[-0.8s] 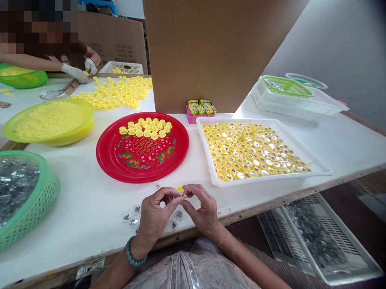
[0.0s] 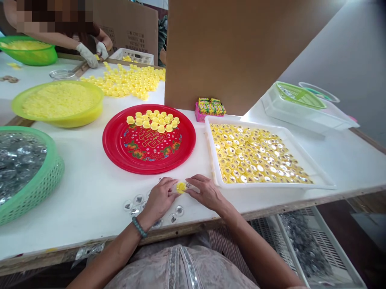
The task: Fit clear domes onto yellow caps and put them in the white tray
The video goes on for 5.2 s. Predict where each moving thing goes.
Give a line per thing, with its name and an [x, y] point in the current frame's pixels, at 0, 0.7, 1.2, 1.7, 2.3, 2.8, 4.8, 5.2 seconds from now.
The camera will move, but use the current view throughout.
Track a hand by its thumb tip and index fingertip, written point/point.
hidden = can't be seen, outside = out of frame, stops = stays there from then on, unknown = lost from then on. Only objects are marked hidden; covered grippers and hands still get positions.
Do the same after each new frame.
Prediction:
left hand: [177, 192]/[180, 180] [179, 188]/[184, 186] [177, 187]/[183, 186] [176, 188]/[183, 187] [175, 187]/[181, 187] [176, 187]/[181, 186] [181, 202]/[180, 196] [104, 232]/[110, 226]

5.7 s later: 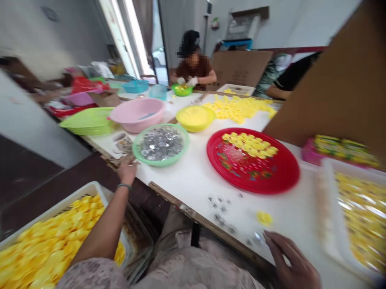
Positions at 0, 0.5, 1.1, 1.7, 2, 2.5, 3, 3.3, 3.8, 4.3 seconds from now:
clear printed dome: hidden [262, 240] [268, 233] [283, 229] [281, 227] [282, 226] [284, 226] [287, 226] [283, 223] [283, 222]
left hand: [135, 163]/[135, 163] [221, 193]/[221, 192] [267, 229]/[268, 231] [285, 228]/[281, 223] [283, 231]/[281, 227] [284, 227]/[277, 222] [286, 225]/[278, 222] [286, 225]/[279, 223] [283, 226]/[278, 222] [266, 213]/[266, 208]

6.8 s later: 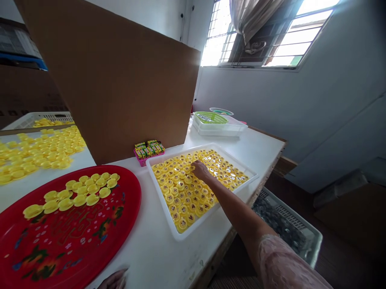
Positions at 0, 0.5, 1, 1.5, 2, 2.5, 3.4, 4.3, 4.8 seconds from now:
yellow plastic cap: [92, 200] [92, 200] [92, 200] [92, 200] [92, 200] [92, 200] [92, 200] [101, 214] [135, 273]
clear printed dome: outside outside outside outside outside [124, 271] [132, 252] [153, 270] [156, 286]
right hand: [192, 171]/[191, 165] [198, 169]/[194, 163] [194, 168]/[191, 166] outside outside [128, 272]/[133, 256] [130, 258]/[126, 243] [151, 284]/[147, 268] outside/[154, 284]

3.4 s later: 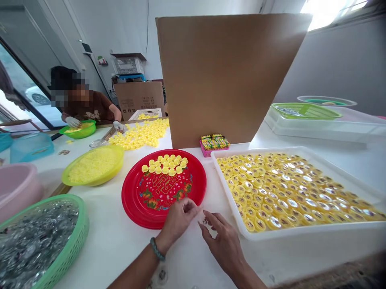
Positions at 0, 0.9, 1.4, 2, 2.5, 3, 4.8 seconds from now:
yellow plastic cap: [172, 173] [180, 184] [202, 239] [208, 256] [214, 261] [210, 263] [216, 259]
clear printed dome: [204, 222] [222, 247] [228, 262] [217, 260] [214, 262] [211, 264] [217, 259]
left hand: [197, 202]/[195, 205] [184, 189]/[182, 185] [205, 240]/[200, 238] [203, 251]/[205, 253] [207, 259]/[212, 260] [203, 259]/[212, 255] [208, 248]/[204, 240]
right hand: [205, 225]/[202, 213] [220, 256]/[218, 241] [229, 268]/[227, 257] [216, 268]/[213, 257] [214, 266]/[217, 265] [214, 271]/[207, 258] [221, 271]/[220, 269]

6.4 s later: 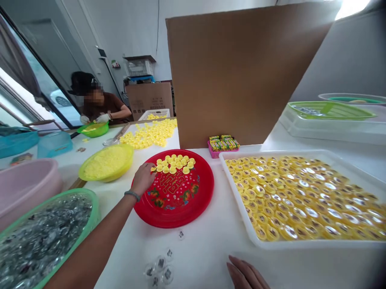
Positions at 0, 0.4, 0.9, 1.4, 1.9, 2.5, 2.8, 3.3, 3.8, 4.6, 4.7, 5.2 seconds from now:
yellow plastic cap: [153, 169] [153, 169] [165, 193] [195, 244] [194, 247] [194, 247] [194, 247] [194, 247] [194, 247] [200, 248] stops
clear printed dome: outside outside outside outside [208, 275] [203, 279] [204, 269] [205, 269] [206, 275] [227, 270] [227, 268] [217, 246]
left hand: [155, 172]/[156, 167] [154, 169]/[156, 167] [166, 194]/[165, 189] [198, 247]/[200, 240] [209, 273]/[210, 273] [205, 283]/[207, 283] [202, 268]/[203, 263] [202, 272]/[198, 261] [203, 272]/[197, 261] [207, 264]/[200, 245] [200, 261]/[196, 241] [204, 255]/[205, 240]

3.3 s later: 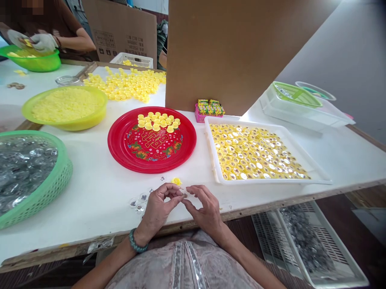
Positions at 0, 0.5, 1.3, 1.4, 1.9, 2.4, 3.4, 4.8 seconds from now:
yellow plastic cap: [177, 182] [177, 182] [180, 185] [180, 186] [180, 185] [182, 186] [184, 190] [274, 138]
clear printed dome: [185, 195] [184, 199] [199, 196] [199, 195] [193, 184] [185, 185] [184, 190] [275, 137]
left hand: [183, 196]/[180, 190] [183, 196]/[178, 191] [184, 195]/[180, 184] [179, 193]/[177, 182] [182, 190]/[184, 181] [176, 189]/[183, 178] [184, 187]/[183, 181] unknown
right hand: [187, 199]/[186, 191] [184, 206]/[182, 195] [197, 200]/[197, 190] [197, 199]/[196, 189] [193, 187]/[189, 179] [189, 189]/[182, 182] [185, 192]/[181, 191] [269, 141]/[271, 137]

